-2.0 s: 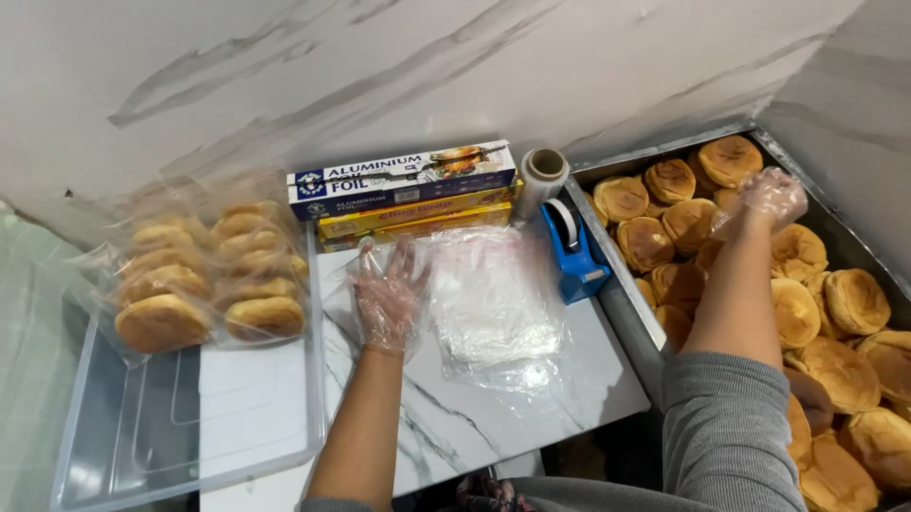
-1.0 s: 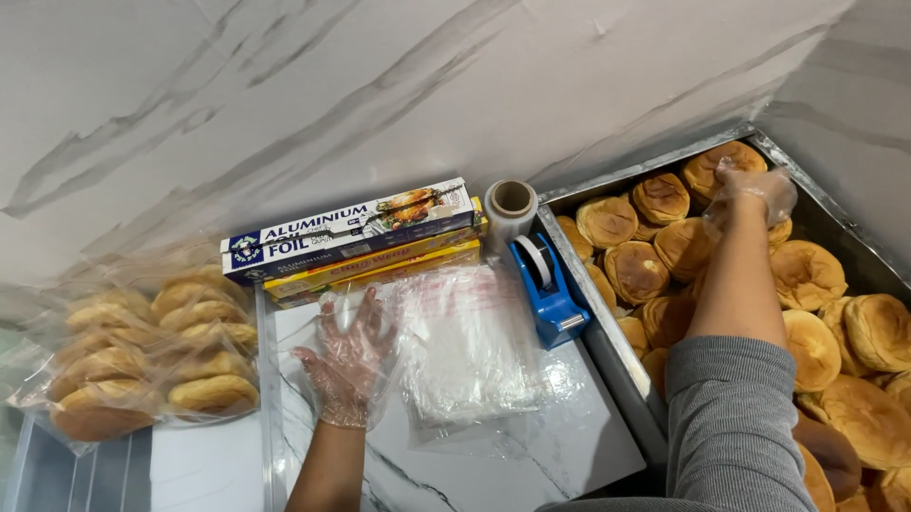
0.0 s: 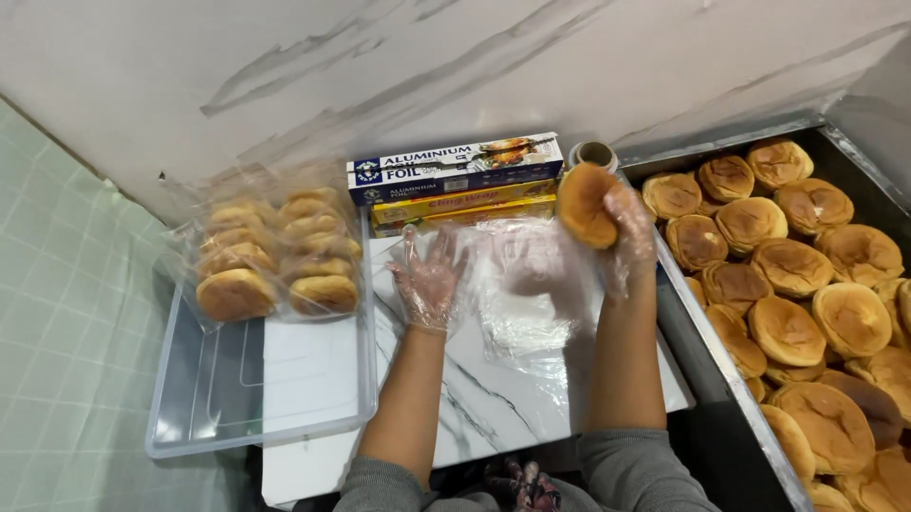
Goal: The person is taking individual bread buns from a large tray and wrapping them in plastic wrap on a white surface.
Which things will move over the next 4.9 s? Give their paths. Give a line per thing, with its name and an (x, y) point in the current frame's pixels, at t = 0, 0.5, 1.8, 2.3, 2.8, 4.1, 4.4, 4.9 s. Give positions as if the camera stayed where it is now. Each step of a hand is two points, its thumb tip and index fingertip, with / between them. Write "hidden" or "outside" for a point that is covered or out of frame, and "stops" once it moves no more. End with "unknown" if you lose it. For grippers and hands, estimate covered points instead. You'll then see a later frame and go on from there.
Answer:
round golden bread bun: (588, 205) (523, 281) (503, 240) (502, 243) (492, 237) (479, 241) (474, 244) (458, 233)
clear plastic bag: (615, 228) (551, 276) (521, 245) (515, 242) (506, 240) (494, 241) (494, 242) (483, 227)
left hand: (383, 266)/(405, 229) (394, 260)/(412, 217) (475, 263)/(442, 223) (483, 266)/(447, 217) (480, 264)/(441, 213) (480, 266)/(446, 222) (479, 266)/(447, 228) (465, 250)/(443, 232)
right hand: (605, 195)/(611, 181) (523, 266)/(511, 238) (515, 225)/(521, 205) (518, 240)/(522, 215) (521, 252)/(525, 216) (505, 258)/(510, 240) (511, 252)/(510, 236) (527, 242)/(543, 200)

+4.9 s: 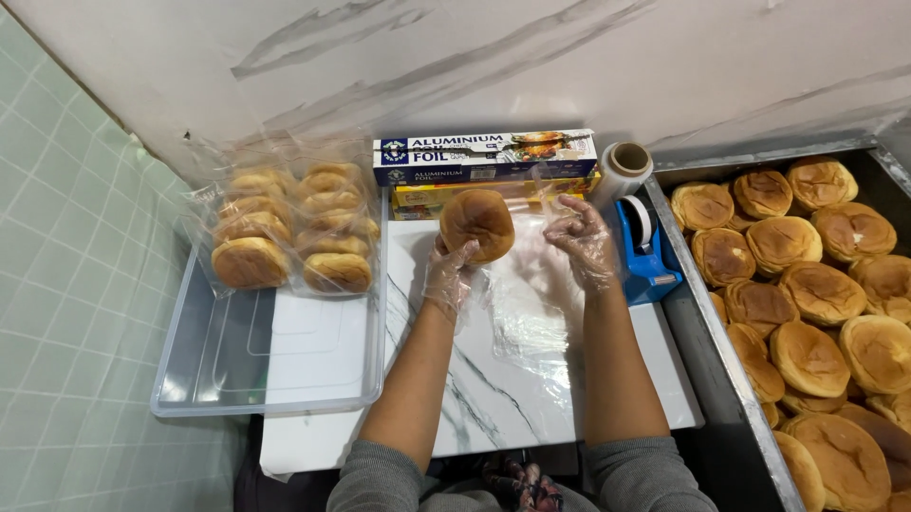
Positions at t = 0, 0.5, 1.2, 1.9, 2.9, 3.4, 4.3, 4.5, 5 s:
round golden bread bun: (477, 225) (481, 231) (514, 265) (500, 258) (483, 241) (507, 258) stops
clear plastic bag: (501, 220) (495, 221) (513, 254) (500, 253) (483, 228) (507, 255) stops
left hand: (481, 242)/(459, 223) (482, 234)/(473, 228) (497, 240)/(489, 230) (459, 226)/(465, 228) (422, 234)/(432, 227) (458, 228)/(466, 230) (452, 228)/(460, 239) (449, 225)/(456, 239) (458, 231)/(465, 244)
right hand: (545, 237)/(563, 196) (500, 247)/(504, 218) (525, 256)/(528, 232) (536, 225)/(533, 226) (536, 225)/(536, 227) (544, 220)/(542, 222) (554, 216)/(544, 223) (554, 218)/(544, 226) (541, 221)/(536, 221)

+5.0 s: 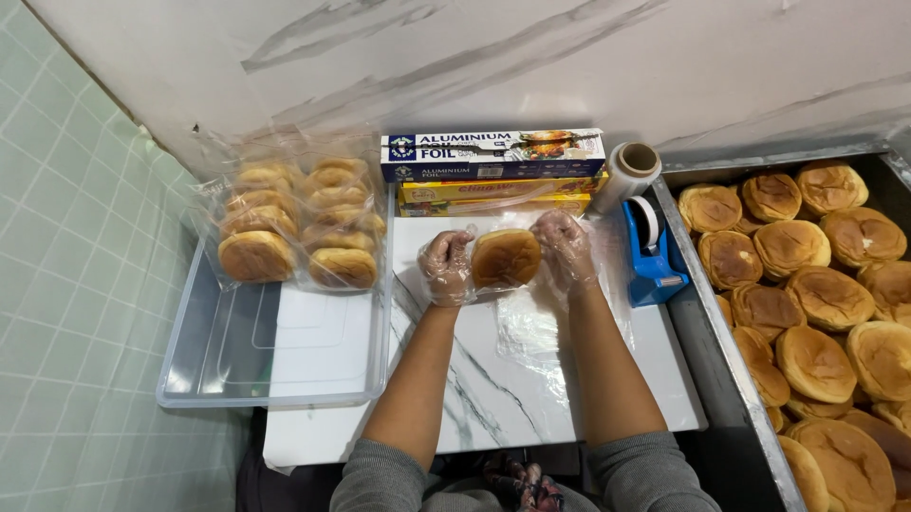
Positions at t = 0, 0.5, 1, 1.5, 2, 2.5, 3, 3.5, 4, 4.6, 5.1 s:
round golden bread bun: (505, 257) (511, 258) (529, 239) (518, 249) (513, 249) (514, 256) (509, 255) (505, 257) (492, 242) (482, 239) (505, 259)
clear plastic bag: (505, 253) (511, 252) (532, 229) (520, 238) (516, 239) (514, 249) (509, 249) (505, 250) (492, 229) (479, 226) (505, 249)
left hand: (464, 228)/(470, 242) (458, 224)/(474, 240) (493, 236)/(483, 250) (485, 233)/(482, 234) (478, 228)/(478, 235) (487, 234)/(485, 230) (480, 226)/(483, 229) (465, 226)/(474, 226) (438, 223)/(449, 221) (424, 222)/(433, 219) (465, 224)/(476, 226)
right hand: (547, 220)/(541, 220) (558, 216)/(536, 212) (592, 206)/(566, 199) (573, 212)/(548, 207) (568, 214)/(547, 208) (557, 213)/(538, 207) (547, 217)/(544, 216) (549, 217)/(546, 219) (542, 246)/(540, 244) (536, 252)/(537, 252) (545, 232)/(541, 221)

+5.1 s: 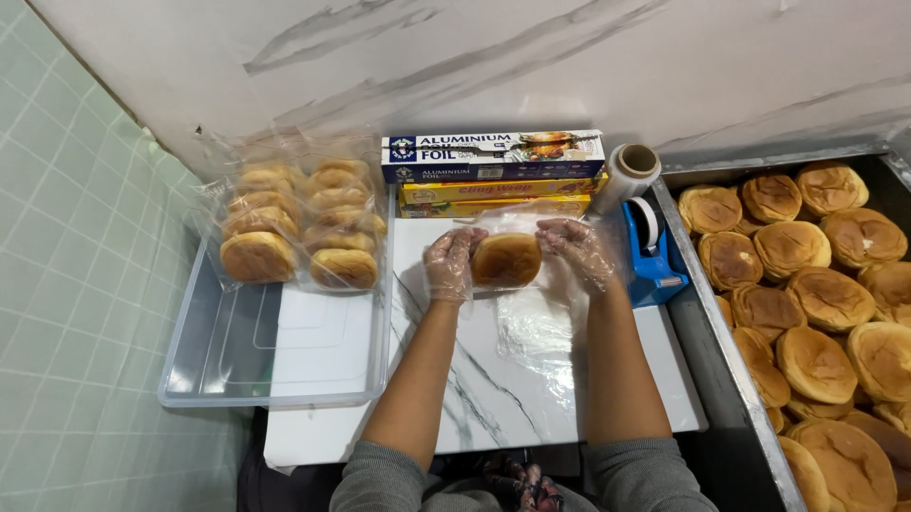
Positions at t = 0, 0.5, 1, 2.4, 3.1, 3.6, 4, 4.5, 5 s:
round golden bread bun: (505, 260) (506, 265) (506, 266) (247, 274) stops
clear plastic bag: (505, 250) (506, 257) (506, 260) (242, 262) (253, 264) stops
left hand: (466, 226)/(476, 228) (475, 230)/(487, 236) (475, 233)/(487, 242) (180, 240)/(196, 247) (203, 235)/(197, 232) (257, 310)/(248, 327) (276, 330)/(280, 315) (282, 323)/(281, 307) (271, 328)/(274, 327)
right hand: (545, 233)/(541, 223) (561, 222)/(560, 222) (577, 214)/(569, 223) (517, 251)/(535, 232) (520, 250)/(536, 233) (520, 252)/(535, 234) (521, 250)/(536, 234) (521, 250)/(536, 234) (529, 246)/(537, 233)

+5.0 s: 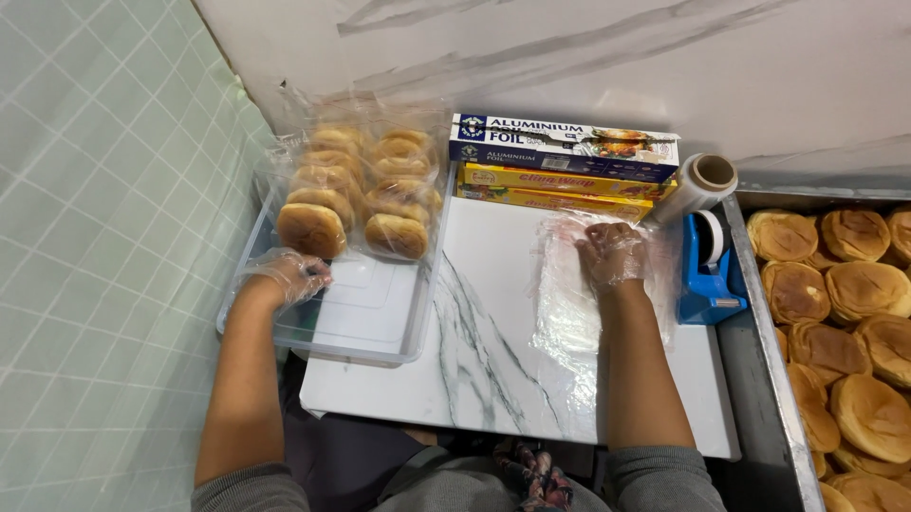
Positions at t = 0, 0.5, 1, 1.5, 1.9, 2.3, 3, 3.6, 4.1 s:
clear plastic bag: hidden hidden (580, 282) (580, 282) (581, 277) (579, 271) (583, 248) (567, 251) (555, 266)
left hand: (322, 278)/(324, 279) (402, 267)/(395, 243) (554, 259)/(558, 239) (560, 262)/(553, 235) (556, 257)/(556, 241) (558, 259)/(558, 241) (558, 235)/(564, 230) (548, 229)/(555, 223) (552, 242)/(553, 238)
right hand: (578, 243)/(589, 231) (598, 235)/(600, 229) (614, 237)/(607, 224) (571, 274)/(583, 239) (579, 267)/(581, 245) (587, 261)/(588, 251) (589, 230)/(595, 230) (584, 230)/(587, 219) (558, 252)/(561, 242)

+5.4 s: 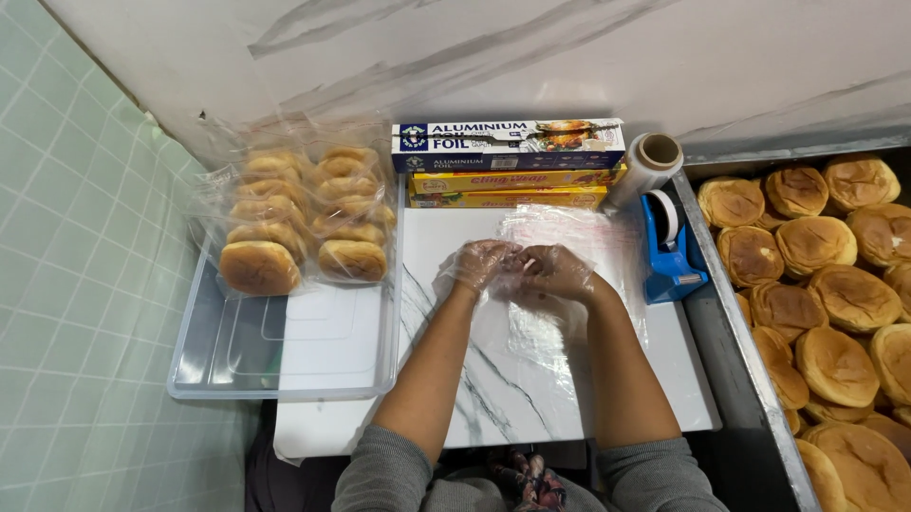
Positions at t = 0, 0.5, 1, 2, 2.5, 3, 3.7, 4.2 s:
clear plastic bag: (518, 277) (547, 238) (557, 250) (574, 225) (579, 240) (565, 246) (574, 229) (569, 241)
left hand: (508, 245)/(511, 247) (495, 235)/(508, 207) (492, 226)/(506, 224) (533, 260)/(527, 245) (505, 225)/(493, 200) (521, 238)/(516, 215) (518, 238)/(520, 239) (505, 231)/(498, 206)
right hand: (518, 277)/(518, 267) (569, 211)/(574, 217) (567, 218)/(562, 223) (620, 210)/(588, 174) (607, 218)/(576, 175) (590, 227)/(538, 200) (617, 215)/(578, 175) (608, 229)/(549, 190)

